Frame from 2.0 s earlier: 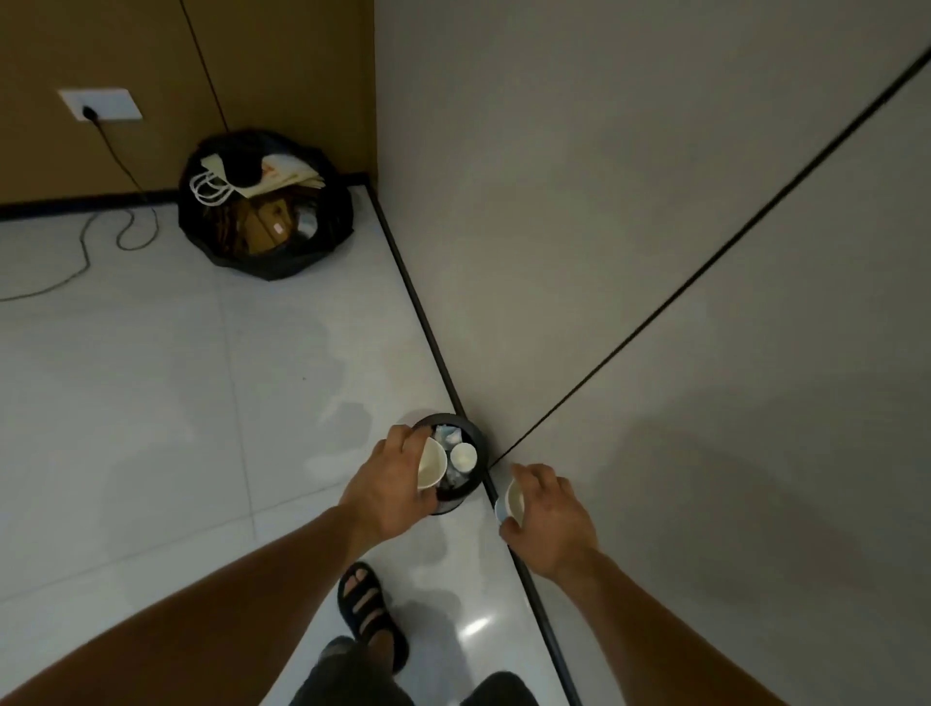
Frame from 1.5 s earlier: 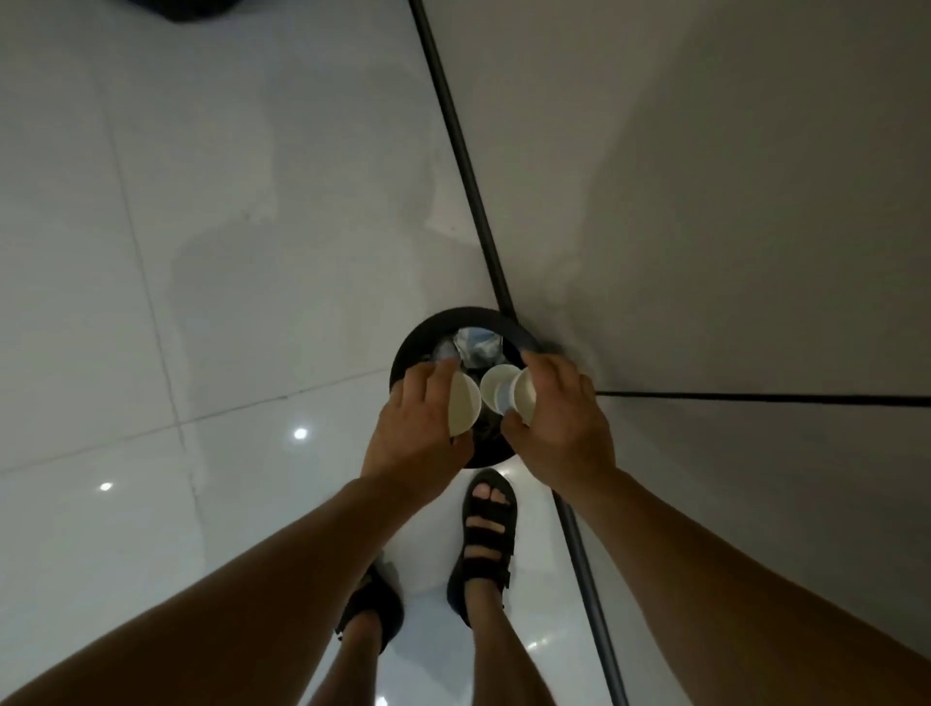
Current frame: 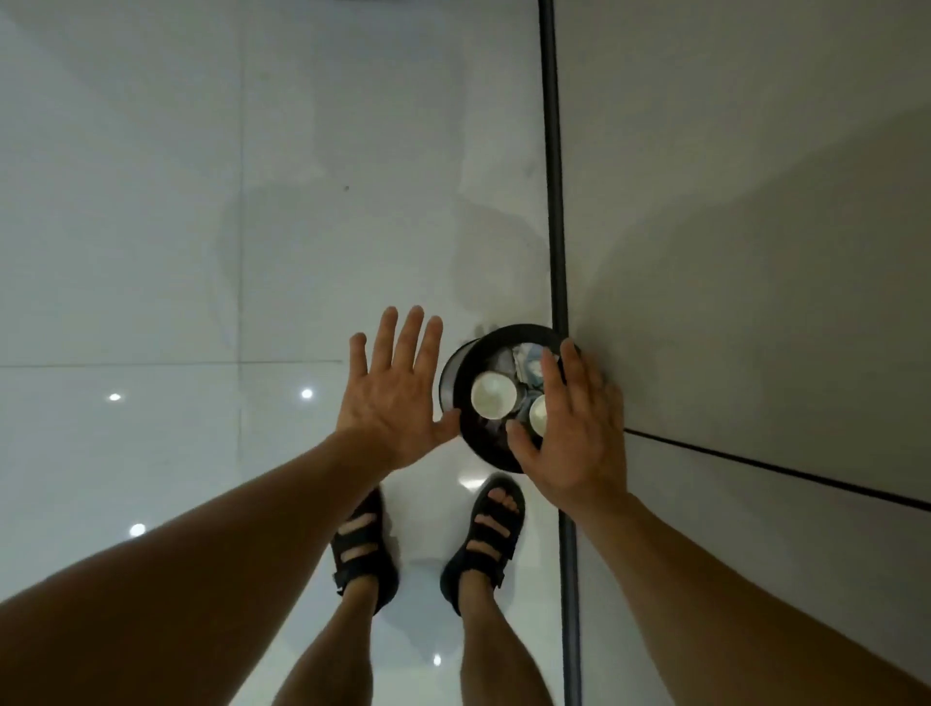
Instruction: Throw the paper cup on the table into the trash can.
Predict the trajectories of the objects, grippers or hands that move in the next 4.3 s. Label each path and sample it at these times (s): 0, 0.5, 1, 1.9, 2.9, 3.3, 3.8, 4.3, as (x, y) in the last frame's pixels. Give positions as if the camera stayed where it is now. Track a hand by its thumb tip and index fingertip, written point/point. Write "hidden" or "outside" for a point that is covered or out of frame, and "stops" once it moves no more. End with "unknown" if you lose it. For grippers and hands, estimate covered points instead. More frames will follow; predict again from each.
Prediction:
left hand: (466, 408)/(430, 314) outside unknown
right hand: (513, 421)/(549, 353) (130, 698)/(184, 398) unknown

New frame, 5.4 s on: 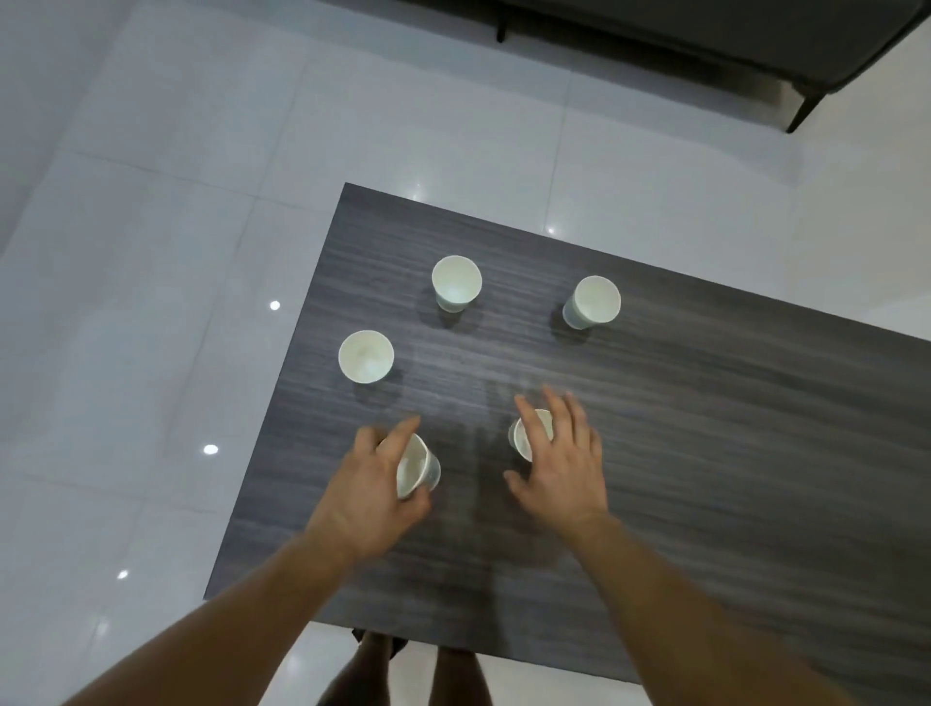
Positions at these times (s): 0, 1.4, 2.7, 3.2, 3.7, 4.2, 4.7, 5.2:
white and blue paper cup: (416, 466) hidden hidden hidden hidden hidden outside outside
white and blue paper cup: (529, 435) hidden hidden hidden hidden hidden outside outside

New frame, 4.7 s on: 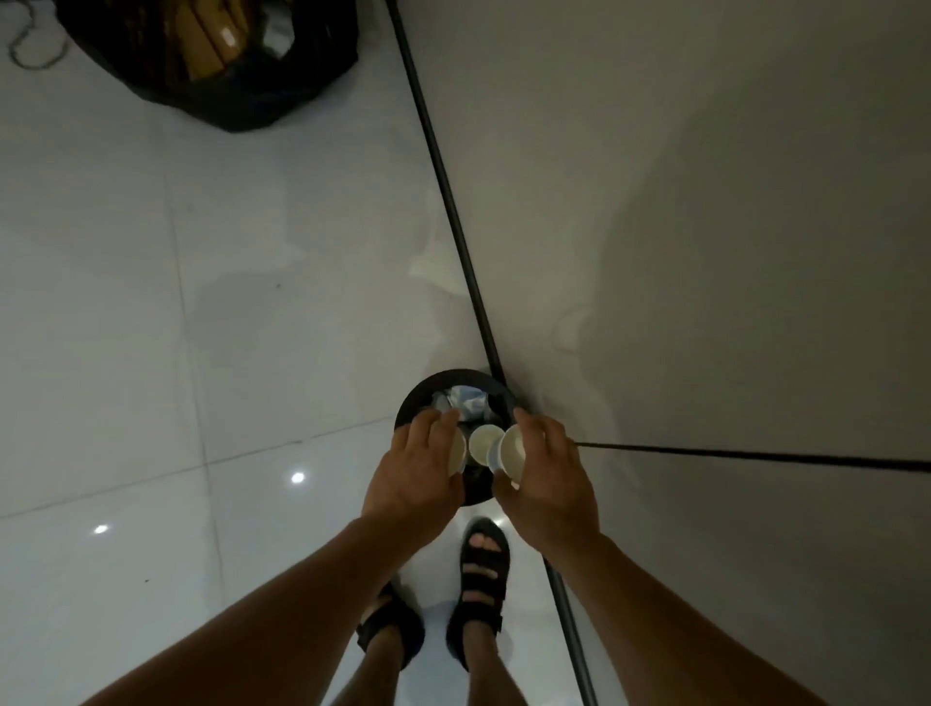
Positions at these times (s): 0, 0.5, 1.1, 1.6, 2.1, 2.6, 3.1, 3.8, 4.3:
white and blue paper cup: (457, 451) (439, 439) (439, 439) hidden hidden hidden hidden hidden hidden
white and blue paper cup: (508, 453) (475, 436) (475, 436) hidden hidden hidden hidden hidden hidden
left hand: (461, 466)/(453, 401) (454, 454)/(448, 409) (432, 446)/(412, 384) outside unknown
right hand: (495, 473)/(518, 406) (468, 460)/(482, 416) (461, 447)/(480, 398) (209, 651)/(229, 475) unknown

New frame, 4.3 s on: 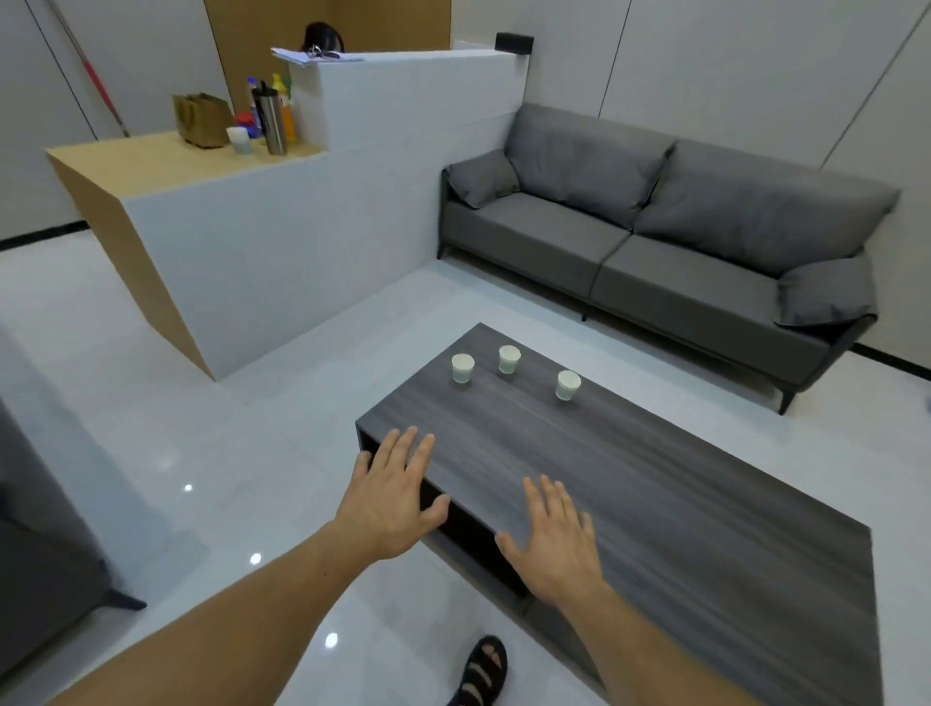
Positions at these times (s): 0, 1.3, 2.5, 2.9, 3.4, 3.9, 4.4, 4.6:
white and blue paper cup: (463, 367) (463, 367) (443, 368) (464, 321) (541, 307) (763, 543) outside hidden
white and blue paper cup: (508, 358) (508, 358) (497, 372) (503, 336) (559, 345) (772, 681) outside hidden
left hand: (446, 489)/(427, 428) (427, 356)/(422, 335) (450, 359)/(444, 343) (463, 314)/(468, 290) (527, 297)/(544, 274) (728, 534)/(798, 515) outside unknown
right hand: (501, 525)/(531, 472) (448, 358)/(466, 338) (493, 373)/(498, 361) (496, 333)/(511, 325) (546, 336)/(581, 326) (743, 650)/(843, 678) unknown

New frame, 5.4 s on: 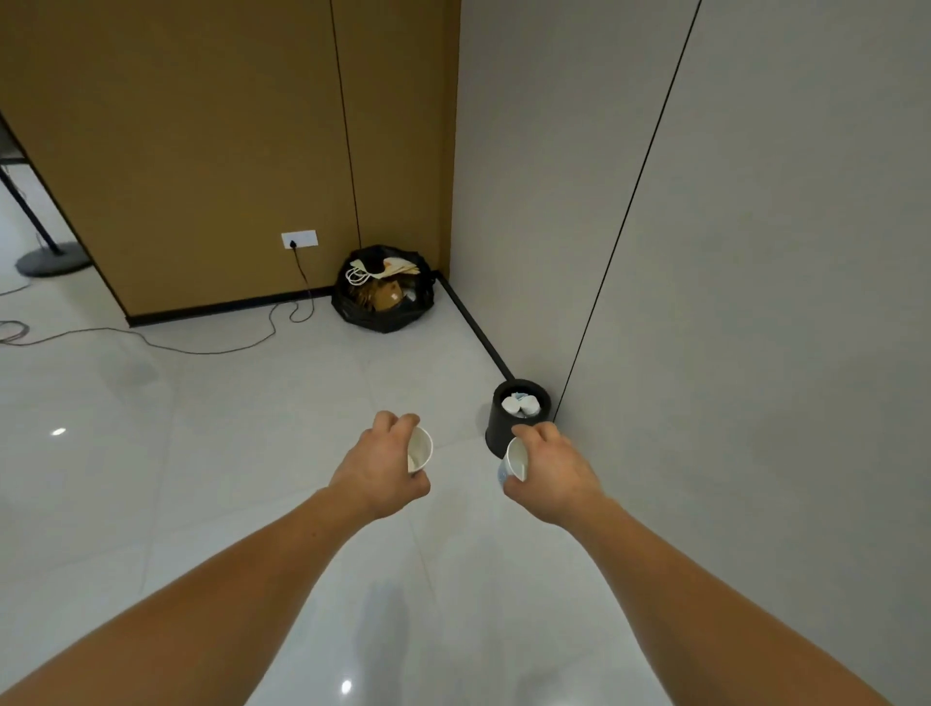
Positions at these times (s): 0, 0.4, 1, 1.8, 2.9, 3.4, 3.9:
white and blue paper cup: (417, 450) (473, 341) (525, 305) (515, 369) (513, 406) (513, 406) hidden
white and blue paper cup: (515, 461) (531, 353) (568, 307) (534, 359) (523, 373) (523, 373) hidden
left hand: (426, 471)/(414, 416) (477, 356)/(473, 319) (531, 315)/(524, 291) (522, 373)/(512, 359) (520, 412)/(509, 394) (504, 367)/(488, 353) (475, 322)/(450, 306)
right hand: (504, 469)/(515, 422) (526, 362)/(534, 334) (565, 319)/(567, 300) (530, 368)/(533, 355) (532, 415)/(532, 400) (517, 370)/(519, 360) (492, 318)/(488, 304)

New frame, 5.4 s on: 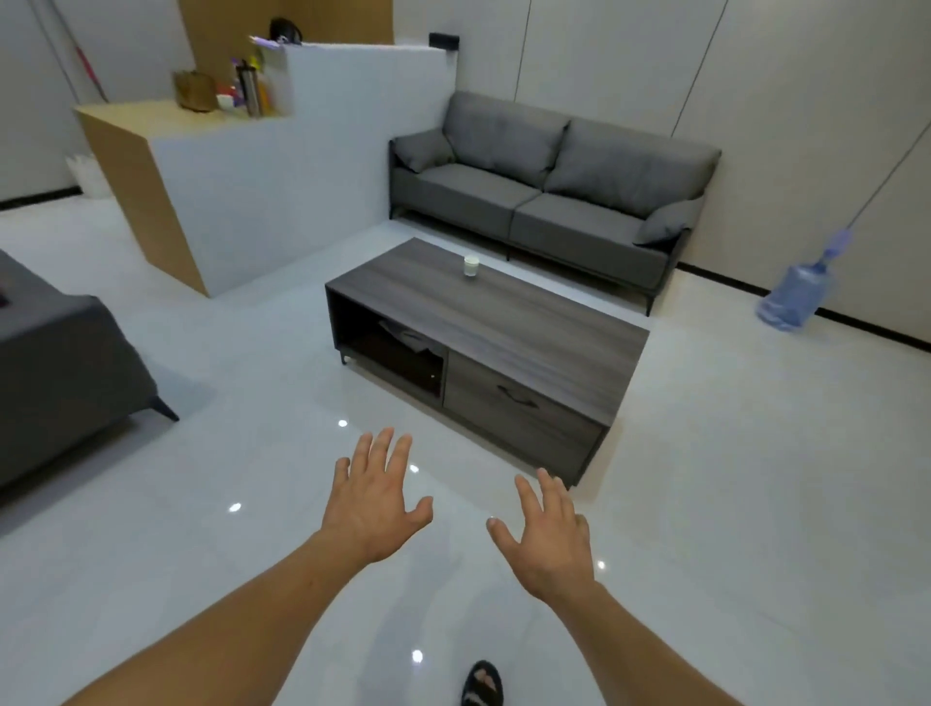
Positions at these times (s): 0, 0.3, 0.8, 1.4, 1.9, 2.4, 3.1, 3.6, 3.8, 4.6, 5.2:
white and blue paper cup: (471, 265) (471, 265) (471, 265) (471, 265) (471, 265) (471, 265) (451, 261) (441, 221) (439, 222) (528, 311) (640, 506)
left hand: (432, 491)/(403, 429) (406, 379)/(376, 334) (372, 288)/(353, 258) (390, 226)/(377, 204) (417, 213)/(411, 198) (424, 225)/(423, 214) (434, 255)/(435, 245) (435, 221)/(447, 212) (430, 219)/(447, 213) (502, 303)/(549, 295) (606, 484)/(687, 509)
right hand: (491, 512)/(521, 470) (463, 385)/(483, 353) (424, 299)/(442, 279) (418, 239)/(433, 227) (438, 227)/(454, 220) (447, 244)/(461, 239) (448, 257)/(458, 253) (448, 212)/(463, 213) (452, 227)/(470, 230) (472, 356)/(501, 382) (555, 528)/(588, 594)

